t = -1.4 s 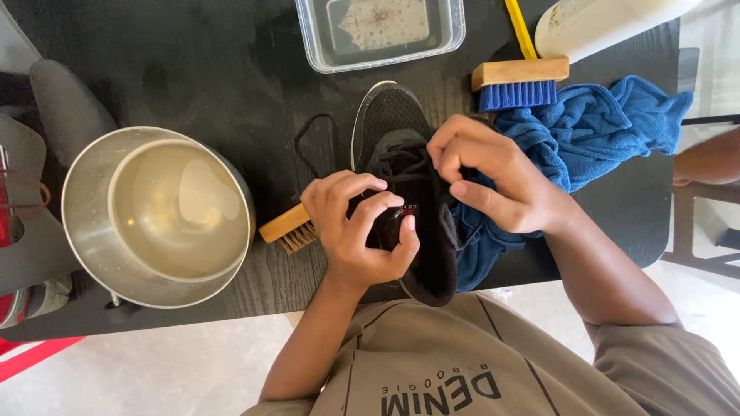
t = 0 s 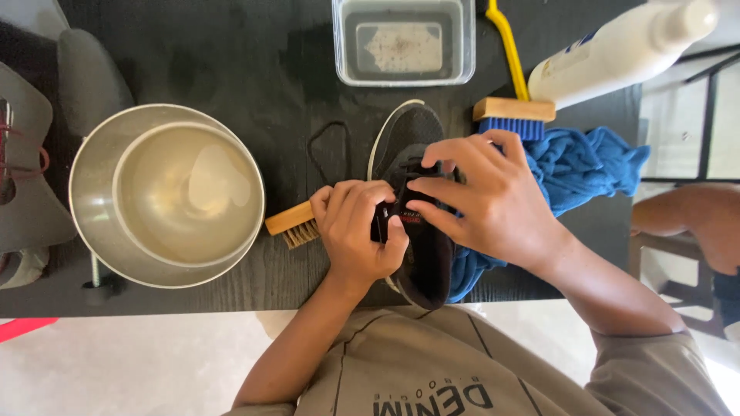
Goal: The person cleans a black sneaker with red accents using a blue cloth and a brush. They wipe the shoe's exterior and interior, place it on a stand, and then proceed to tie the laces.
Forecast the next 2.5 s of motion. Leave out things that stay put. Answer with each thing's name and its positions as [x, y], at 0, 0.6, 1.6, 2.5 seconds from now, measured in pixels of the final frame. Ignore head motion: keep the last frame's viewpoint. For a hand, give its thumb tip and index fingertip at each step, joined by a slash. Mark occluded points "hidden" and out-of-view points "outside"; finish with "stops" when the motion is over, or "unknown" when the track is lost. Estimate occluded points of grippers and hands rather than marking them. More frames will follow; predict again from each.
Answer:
black shoelace: [416, 177] [403, 185] [412, 174] [412, 172]
left hand: [393, 216]/[398, 203] [396, 219]/[408, 196] [405, 217]/[406, 179] [404, 209]/[399, 183]

